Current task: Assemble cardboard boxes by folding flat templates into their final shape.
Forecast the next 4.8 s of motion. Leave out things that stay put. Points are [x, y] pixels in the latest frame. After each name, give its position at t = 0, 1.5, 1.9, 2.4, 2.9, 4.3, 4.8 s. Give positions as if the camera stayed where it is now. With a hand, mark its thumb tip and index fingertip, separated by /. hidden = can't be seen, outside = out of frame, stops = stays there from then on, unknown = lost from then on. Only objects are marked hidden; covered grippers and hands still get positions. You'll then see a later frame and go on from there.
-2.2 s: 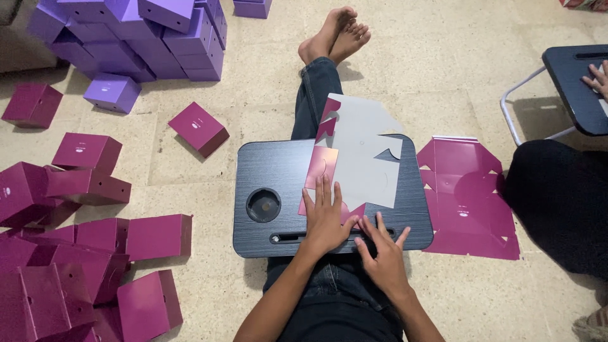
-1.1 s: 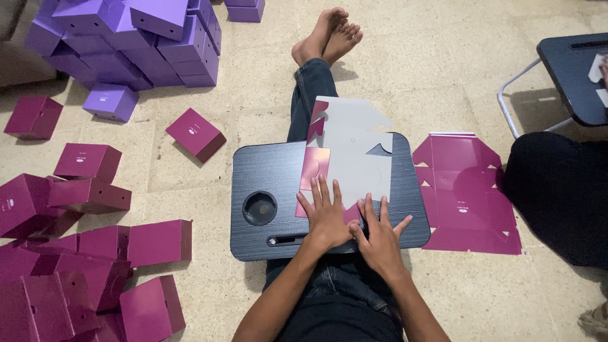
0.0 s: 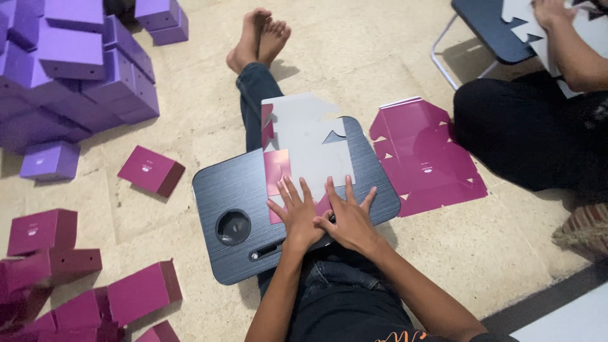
right hand: [311, 220]/[329, 180] [314, 211]/[315, 199] [315, 211]/[315, 199] [315, 210]/[315, 198] [314, 210]/[315, 199] [315, 209]/[317, 198] [319, 207]/[322, 190]

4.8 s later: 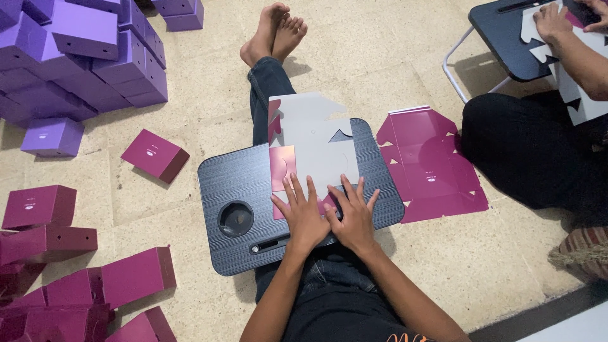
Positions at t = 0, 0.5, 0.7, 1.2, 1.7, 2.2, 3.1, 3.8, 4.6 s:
left hand: [329, 211]/[309, 179] [331, 212]/[309, 179] [331, 213]/[309, 179] [339, 209]/[308, 179] [337, 209]/[310, 179] [336, 212]/[310, 181] [331, 218]/[310, 184] [334, 214]/[309, 188] [333, 220]/[317, 190]
right hand: [324, 206]/[329, 189] [326, 205]/[330, 191] [330, 208]/[335, 190] [345, 213]/[364, 181] [355, 211]/[374, 179] [361, 206]/[373, 176] [346, 210]/[362, 182] [352, 212]/[367, 173] [313, 229]/[319, 190]

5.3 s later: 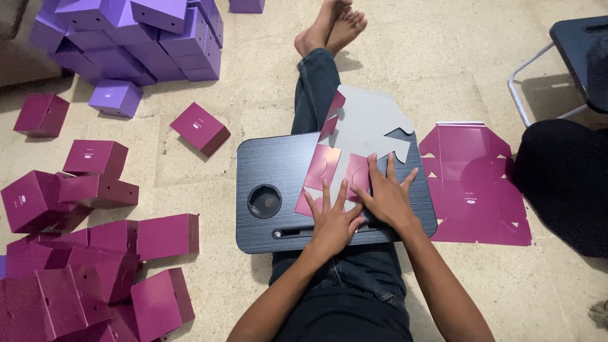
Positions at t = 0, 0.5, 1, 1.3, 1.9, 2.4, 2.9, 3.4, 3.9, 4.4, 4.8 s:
magenta and grey cardboard box template: [358, 156] [358, 155] [356, 155] [356, 157] [354, 155] [355, 155] [354, 155] [354, 154] [348, 153] stops
left hand: [364, 220]/[363, 206] [363, 218]/[365, 202] [360, 217]/[365, 200] [358, 219]/[366, 197] [363, 217]/[364, 202] [361, 217]/[362, 204] [359, 222]/[365, 198] [362, 219]/[367, 197] [360, 215]/[364, 194] [362, 214]/[362, 197] [359, 214]/[360, 200]
right hand: [350, 186]/[372, 155] [350, 178]/[370, 150] [349, 206]/[360, 178] [351, 207]/[364, 178] [349, 173]/[367, 148] [350, 186]/[366, 161] [355, 214]/[368, 187] [354, 207]/[368, 178] [351, 192]/[367, 164] [346, 174]/[362, 149] [348, 189]/[359, 160]

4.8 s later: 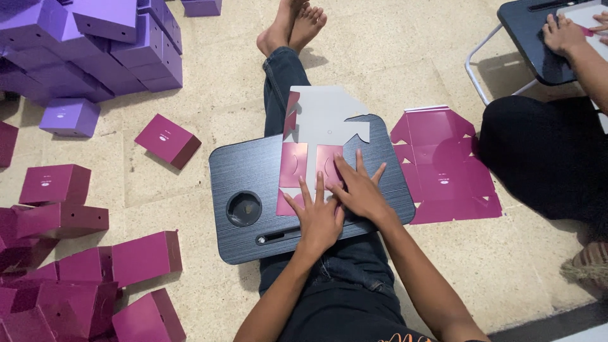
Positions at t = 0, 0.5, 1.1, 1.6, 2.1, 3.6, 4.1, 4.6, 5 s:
right hand: [327, 186]/[334, 156] [333, 199]/[340, 170] [324, 174]/[332, 145] [324, 198]/[332, 168] [328, 190]/[337, 161] [326, 179]/[331, 153] [322, 179]/[333, 151] [324, 199]/[332, 168] [323, 198]/[334, 166]

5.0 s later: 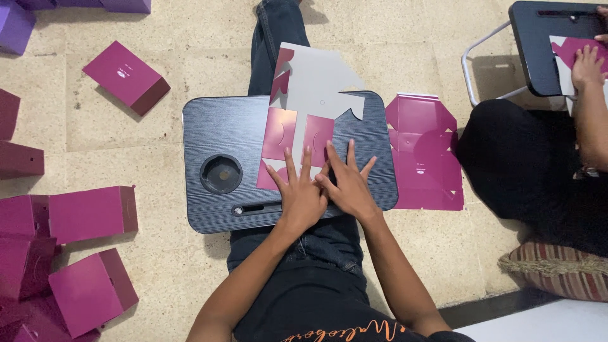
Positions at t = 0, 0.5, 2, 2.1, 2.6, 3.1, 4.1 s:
right hand: [313, 174]/[328, 141] [309, 167]/[324, 136] [311, 153]/[327, 124] [311, 156]/[326, 126] [315, 184]/[327, 152] stops

